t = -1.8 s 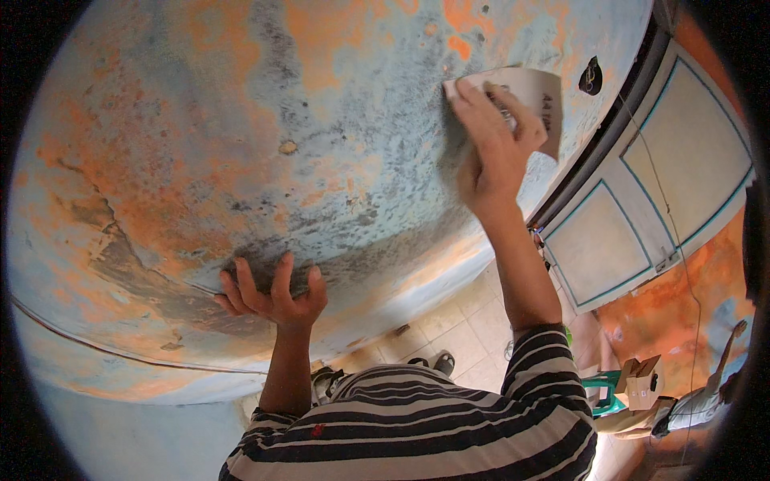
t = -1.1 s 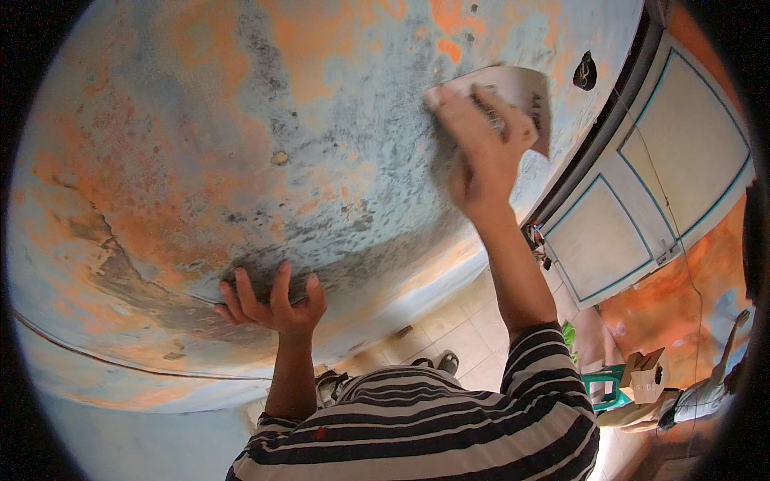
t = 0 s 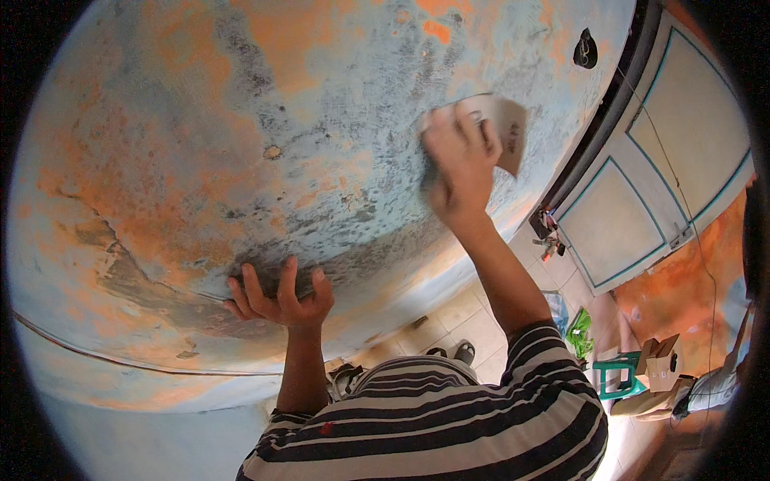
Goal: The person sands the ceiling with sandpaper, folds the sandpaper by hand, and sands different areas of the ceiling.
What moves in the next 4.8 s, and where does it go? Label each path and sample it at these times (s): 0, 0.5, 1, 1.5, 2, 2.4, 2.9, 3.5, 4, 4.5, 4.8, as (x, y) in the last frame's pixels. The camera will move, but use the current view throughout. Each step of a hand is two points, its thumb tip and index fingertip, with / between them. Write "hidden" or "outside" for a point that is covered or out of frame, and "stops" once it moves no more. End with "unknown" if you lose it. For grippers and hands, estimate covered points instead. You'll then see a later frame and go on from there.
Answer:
reddish-brown sandpaper sheet with white printed back: (484, 127) (415, 168) (383, 167) (452, 136) (538, 161) (537, 200) (569, 197) (577, 156) (574, 89) (565, 95) (552, 96)
left hand: (318, 270)/(291, 260) (319, 272)/(294, 263) (320, 271)/(302, 261) (317, 284)/(293, 272) (353, 302)/(323, 288) (484, 261)/(463, 233) (550, 212)/(532, 196) (518, 210)/(503, 194) (487, 196)/(473, 176) (483, 188)/(457, 172) (481, 191)/(455, 174)
right hand: (434, 166)/(413, 142) (403, 188)/(384, 158) (371, 207)/(343, 191) (389, 184)/(362, 161) (550, 164)/(550, 143) (566, 190)/(546, 169) (586, 196)/(571, 176) (585, 158)/(578, 144) (566, 99)/(567, 83) (559, 107)/(555, 91) (553, 110)/(545, 96)

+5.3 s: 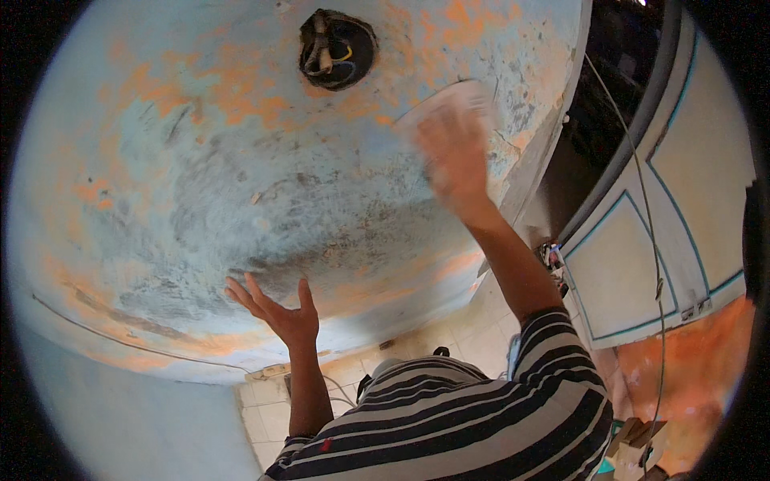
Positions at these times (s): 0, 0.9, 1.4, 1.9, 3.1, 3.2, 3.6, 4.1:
reddish-brown sandpaper sheet with white printed back: (450, 118) (467, 116) (501, 104) (464, 117) (496, 118) (452, 134) (453, 125) (431, 141)
left hand: (300, 280)/(247, 273) (280, 268)/(236, 273) (281, 282)/(232, 279) (278, 285)/(231, 281) (285, 291)/(253, 279) (285, 292)/(254, 280) (283, 301)/(260, 290) (284, 290)/(256, 279)
right hand: (431, 147)/(426, 127) (442, 152)/(437, 130) (452, 141)/(450, 112) (451, 147)/(446, 123) (469, 143)/(478, 112) (455, 156)/(451, 122) (439, 160)/(421, 135) (428, 160)/(416, 135)

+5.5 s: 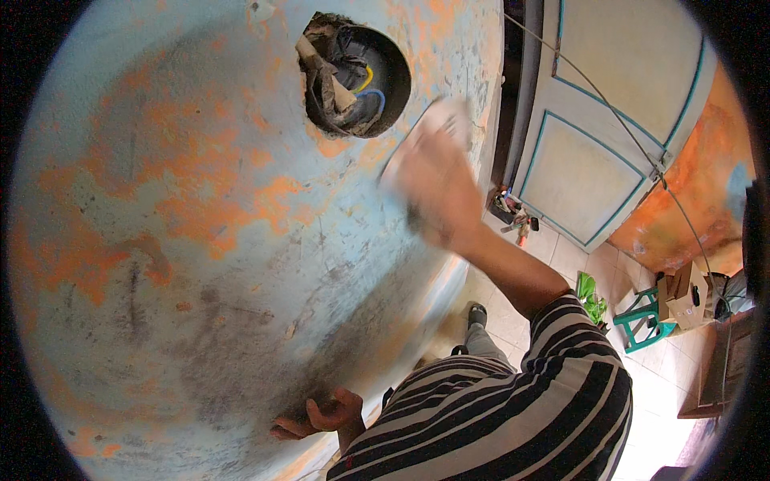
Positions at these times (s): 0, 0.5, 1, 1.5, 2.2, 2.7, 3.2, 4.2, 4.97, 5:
reddish-brown sandpaper sheet with white printed back: (428, 147) (484, 100) (416, 199) (477, 101) (414, 203) (427, 185) (446, 157) (454, 164) (435, 189) (433, 188)
right hand: (423, 167)/(404, 146) (450, 131)/(441, 104) (416, 188)/(395, 170) (434, 140)/(423, 115) (422, 209)/(400, 190) (419, 215)/(408, 206) (426, 191)/(417, 178) (438, 192)/(429, 161) (421, 210)/(417, 168) (420, 209)/(417, 168)

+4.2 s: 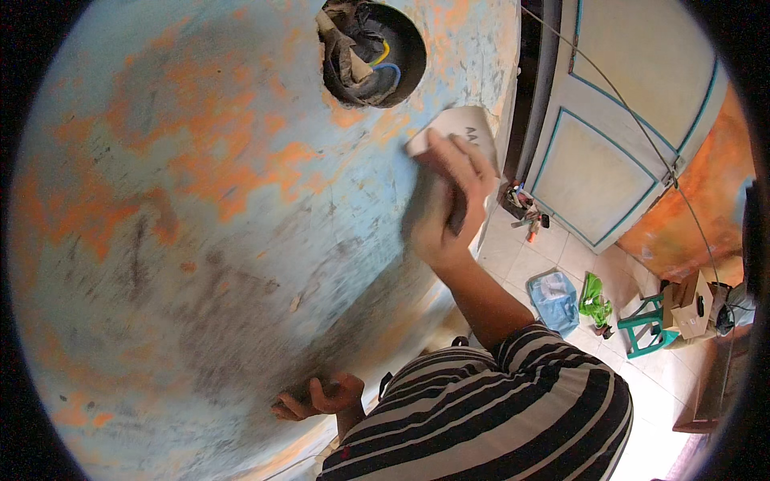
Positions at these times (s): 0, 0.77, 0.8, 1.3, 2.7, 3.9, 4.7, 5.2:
reddish-brown sandpaper sheet with white printed back: (455, 154) (434, 178) (431, 177) (399, 182) (411, 173) (401, 178) (412, 184) (413, 171)
right hand: (438, 181)/(430, 150) (420, 197)/(417, 157) (419, 197)/(417, 157) (402, 202)/(393, 159) (410, 199)/(404, 158) (415, 205)/(411, 159) (423, 190)/(403, 177) (402, 208)/(403, 202)

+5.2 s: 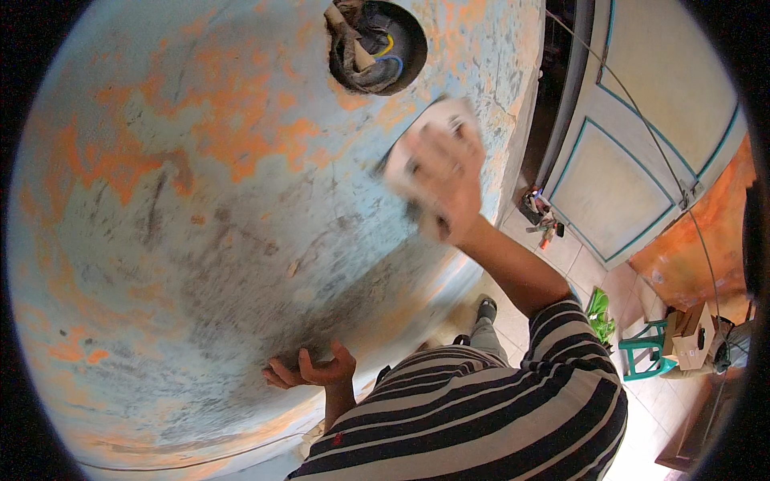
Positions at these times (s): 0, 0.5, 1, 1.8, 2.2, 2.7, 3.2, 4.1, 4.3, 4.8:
reddish-brown sandpaper sheet with white printed back: (428, 149) (447, 133) (451, 123) (448, 137) (441, 139) (448, 132) (446, 138) (470, 123) (443, 159) (418, 195)
left hand: (335, 341)/(301, 348) (333, 346)/(305, 351) (337, 342)/(303, 350) (353, 337)/(307, 353) (357, 333)/(312, 343) unknown
right hand: (415, 184)/(416, 177) (422, 182)/(416, 174) (424, 162)/(428, 159) (414, 146)/(401, 118) (413, 169)/(399, 141) (404, 173)/(386, 149) (413, 170)/(400, 134) (422, 162)/(420, 111) (421, 169)/(412, 132) (420, 175)/(402, 146)

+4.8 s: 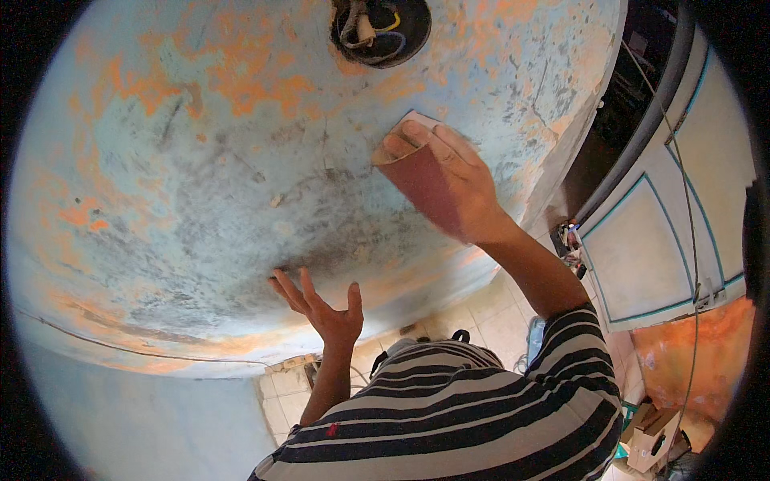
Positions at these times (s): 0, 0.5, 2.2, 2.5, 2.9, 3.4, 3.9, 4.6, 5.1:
reddish-brown sandpaper sheet with white printed back: (421, 176) (463, 151) (459, 147) (473, 141) (452, 156) (465, 155) (457, 202) (305, 178) (299, 202)
right hand: (431, 158)/(419, 125) (439, 145)/(432, 108) (435, 151)/(431, 118) (445, 146)/(447, 110) (446, 154)/(440, 116) (437, 164)/(427, 118) (411, 195)/(422, 147) (251, 177)/(262, 133) (267, 180)/(287, 147)

